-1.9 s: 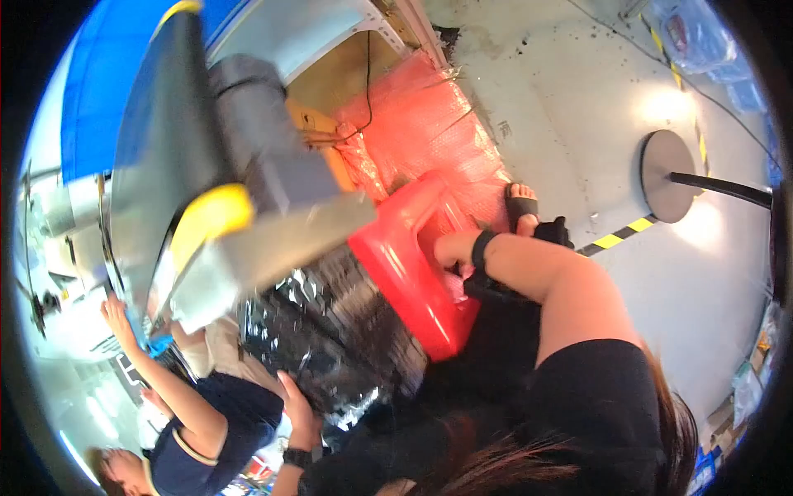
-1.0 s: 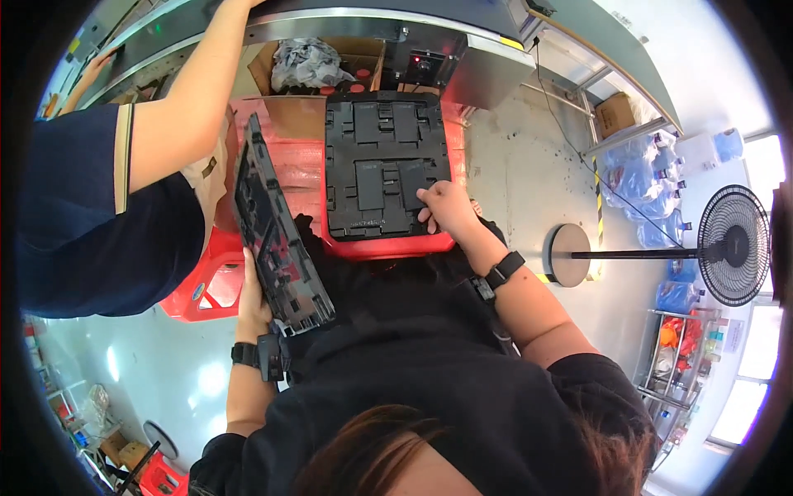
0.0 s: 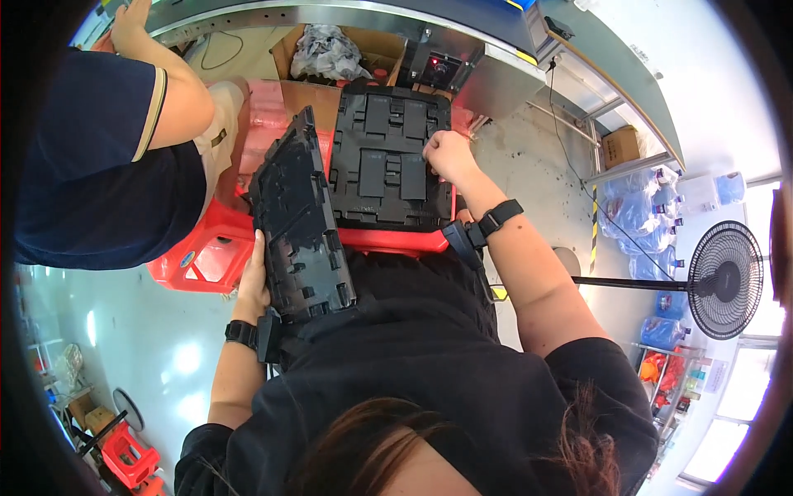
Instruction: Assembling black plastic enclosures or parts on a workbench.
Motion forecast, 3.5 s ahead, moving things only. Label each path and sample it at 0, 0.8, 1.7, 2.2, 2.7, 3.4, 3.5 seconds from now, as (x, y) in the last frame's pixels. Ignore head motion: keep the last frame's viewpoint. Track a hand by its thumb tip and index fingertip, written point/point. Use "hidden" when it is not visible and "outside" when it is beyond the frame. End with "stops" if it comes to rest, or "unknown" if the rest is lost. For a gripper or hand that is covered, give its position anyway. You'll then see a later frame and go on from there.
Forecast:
black plastic tray: (301, 221) (303, 221) (306, 220) (306, 221) (336, 218) (387, 161) (387, 161)
left hand: (260, 231)/(284, 236) (258, 232)/(283, 238) (264, 228)/(287, 239) (263, 230)/(285, 238) (273, 200)/(292, 213) (343, 138)/(334, 144) (342, 138)/(332, 144)
right hand: (431, 147)/(428, 149) (434, 182)/(434, 179) (428, 180)/(433, 179) (424, 188)/(426, 173) (425, 164)/(424, 165) (430, 169)/(436, 173) (430, 169)/(437, 172)

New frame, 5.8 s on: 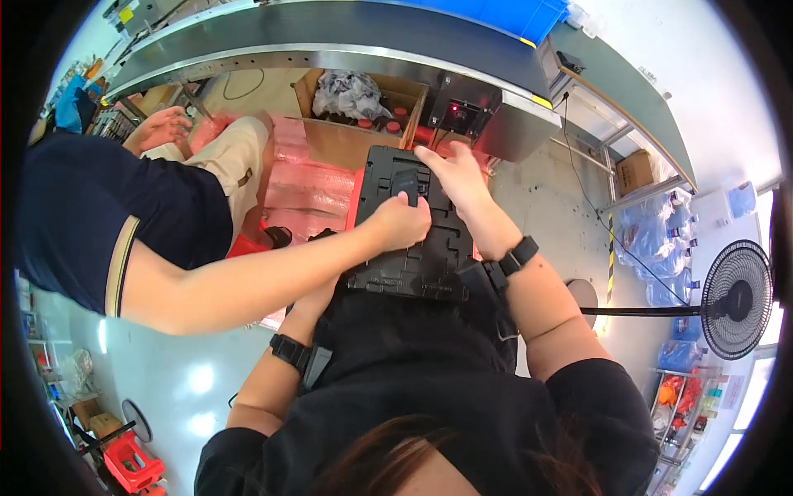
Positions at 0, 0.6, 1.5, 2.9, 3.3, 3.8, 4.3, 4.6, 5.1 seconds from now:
black plastic tray: hidden hidden hidden (290, 38) (290, 38) (290, 38) (290, 38) (351, 50) (422, 226)
flat black rectangular part: hidden hidden (427, 228) (434, 250) (434, 250) (434, 250) (434, 250) (434, 250) hidden
flat black rectangular part: hidden hidden (401, 222) (394, 245) (394, 245) (394, 245) (394, 245) (394, 245) hidden
left hand: (341, 260)/(339, 246) (379, 243)/(396, 256) (386, 244)/(417, 200) (395, 215)/(406, 187) (390, 200)/(403, 186) (392, 200)/(400, 188) (296, 48)/(301, 78) (305, 71)/(313, 70) (350, 253)/(339, 231)
right hand: (422, 150)/(454, 143) (407, 208)/(425, 215) (435, 210)/(440, 204) (460, 272)/(456, 261) (459, 269)/(457, 258) (455, 270)/(453, 258) (457, 275)/(454, 263) (460, 268)/(459, 250) (481, 213)/(479, 216)

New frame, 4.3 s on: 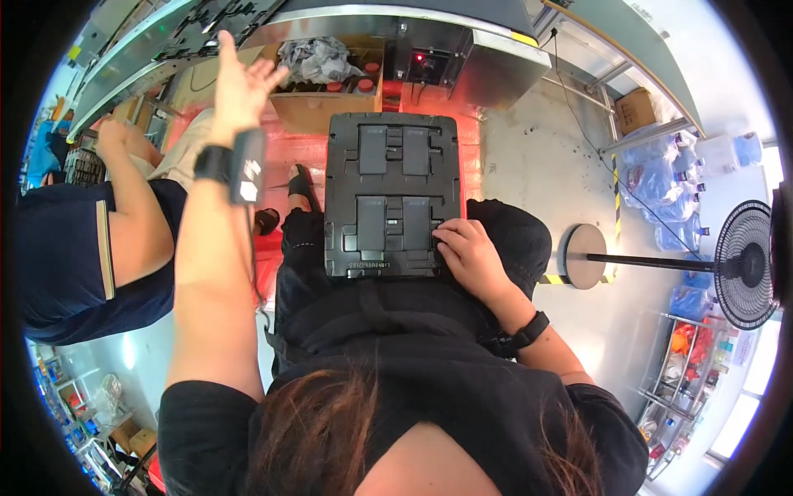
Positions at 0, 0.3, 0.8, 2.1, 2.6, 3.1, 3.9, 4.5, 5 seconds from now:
black plastic tray: (221, 25) (250, 25) (390, 200) (391, 192) stops
flat black rectangular part: hidden hidden hidden hidden hidden (147, 24) (147, 24) (147, 24) outside
flat black rectangular part: hidden hidden hidden hidden hidden hidden (133, 41) (133, 41) (204, 5)
left hand: (222, 35)/(244, 61) (242, 54)/(252, 50) (326, 237)/(312, 214) (347, 227)/(348, 213) (354, 206)/(345, 188) (365, 208)/(347, 165) (350, 204)/(333, 163) (221, 49)/(230, 35) outside
right hand: (444, 247)/(440, 234) (447, 240)/(443, 220) (465, 174)/(465, 174) (431, 202)/(439, 182) (428, 205)/(433, 193) (430, 207)/(450, 187) (437, 201)/(450, 188) outside outside

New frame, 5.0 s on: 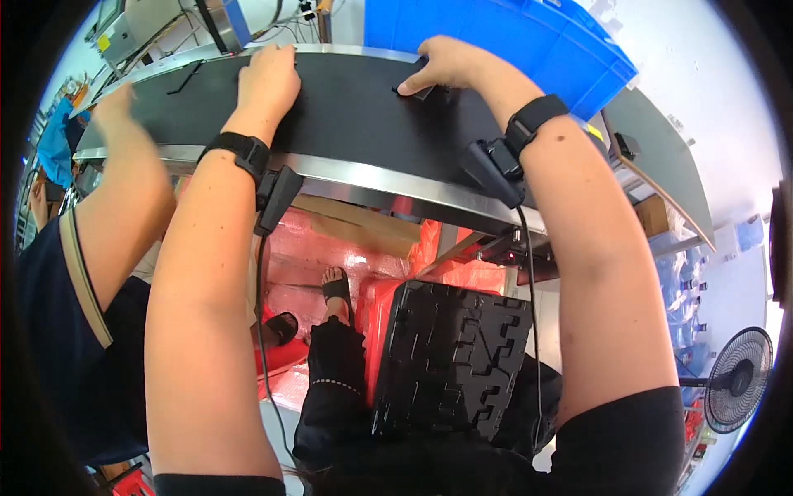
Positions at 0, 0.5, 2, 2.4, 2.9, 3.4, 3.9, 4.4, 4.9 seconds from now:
flat black rectangular part: (419, 87) (553, 209) (482, 333) stops
flat black rectangular part: (250, 91) (330, 78) (448, 334) (447, 339) (446, 336) (445, 332) stops
flat black rectangular part: (186, 77) hidden hidden hidden (528, 115) (623, 168) (575, 331) (454, 398) (459, 397)
flat black rectangular part: hidden hidden (252, 89) (252, 89) (252, 89) (252, 89) (374, 221) (463, 316) (415, 390)
left hand: (286, 59)/(289, 52) (335, 89)/(346, 57) (449, 323)/(462, 295) (446, 330)/(457, 307) (434, 358)/(448, 322) (461, 331)/(469, 292) (476, 123)/(480, 94) (502, 324)/(494, 306) (432, 383)/(436, 372)
right hand: (406, 92)/(422, 61) (560, 170)/(555, 132) (489, 322)/(482, 302) (615, 247)/(608, 191) (532, 119)/(536, 75) (623, 135)/(616, 118) (605, 326)/(593, 305) (467, 399)/(465, 382) (461, 401)/(458, 377)

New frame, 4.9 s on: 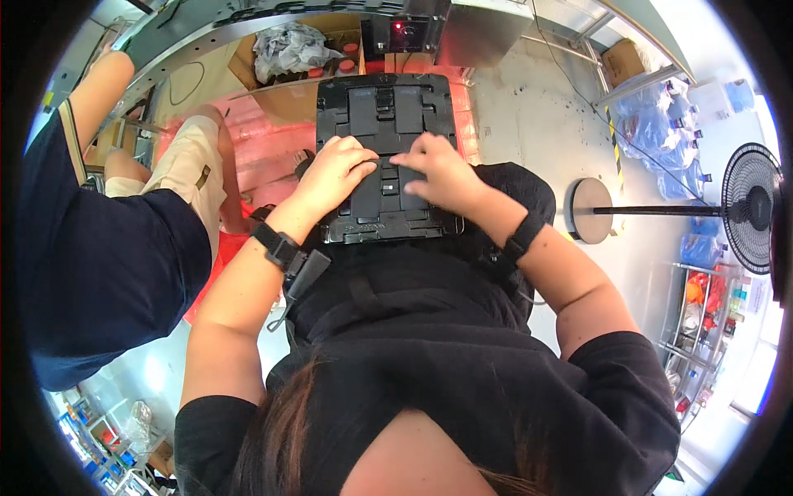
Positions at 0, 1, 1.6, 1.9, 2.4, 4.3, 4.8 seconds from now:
black plastic tray: (266, 7) (401, 153) (388, 156) stops
flat black rectangular part: hidden outside outside outside outside (408, 103) (406, 95)
flat black rectangular part: hidden outside outside outside outside (361, 107) (362, 110)
flat black rectangular part: hidden hidden (134, 15) (134, 15) hidden hidden outside
left hand: (370, 172)/(373, 161) (322, 143)/(324, 137) (329, 151)/(325, 153) (252, 6)/outside outside (366, 141)/(369, 115) outside
right hand: (412, 191)/(397, 161) (366, 245)/(334, 199) (414, 196)/(409, 151) outside outside (418, 145)/(401, 117) outside

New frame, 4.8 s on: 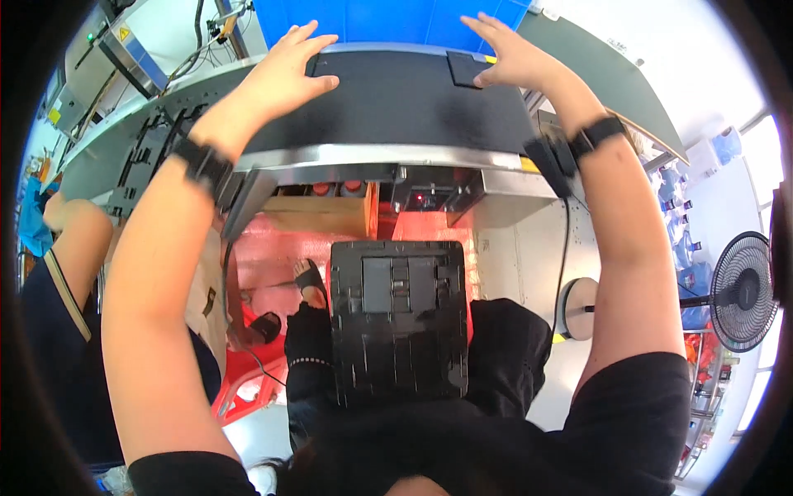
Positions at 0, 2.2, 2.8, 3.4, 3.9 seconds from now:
black plastic tray: (151, 155) (416, 207) (400, 320) stops
flat black rectangular part: (466, 69) (423, 354) hidden hidden hidden
flat black rectangular part: (310, 66) (377, 342) hidden hidden hidden
flat black rectangular part: hidden (177, 188) (177, 188) (177, 188) (420, 67)
flat black rectangular part: hidden (100, 248) (100, 248) (100, 248) (277, 68)
left hand: (328, 84)/(334, 41) (387, 379)/(383, 353) (348, 314)/(327, 300) (278, 237)/(272, 209) (277, 78)/(290, 45)
right hand: (478, 78)/(461, 28) (429, 337)/(422, 309) (416, 348)/(428, 308) (426, 225)/(423, 186) (436, 58)/(433, 41)

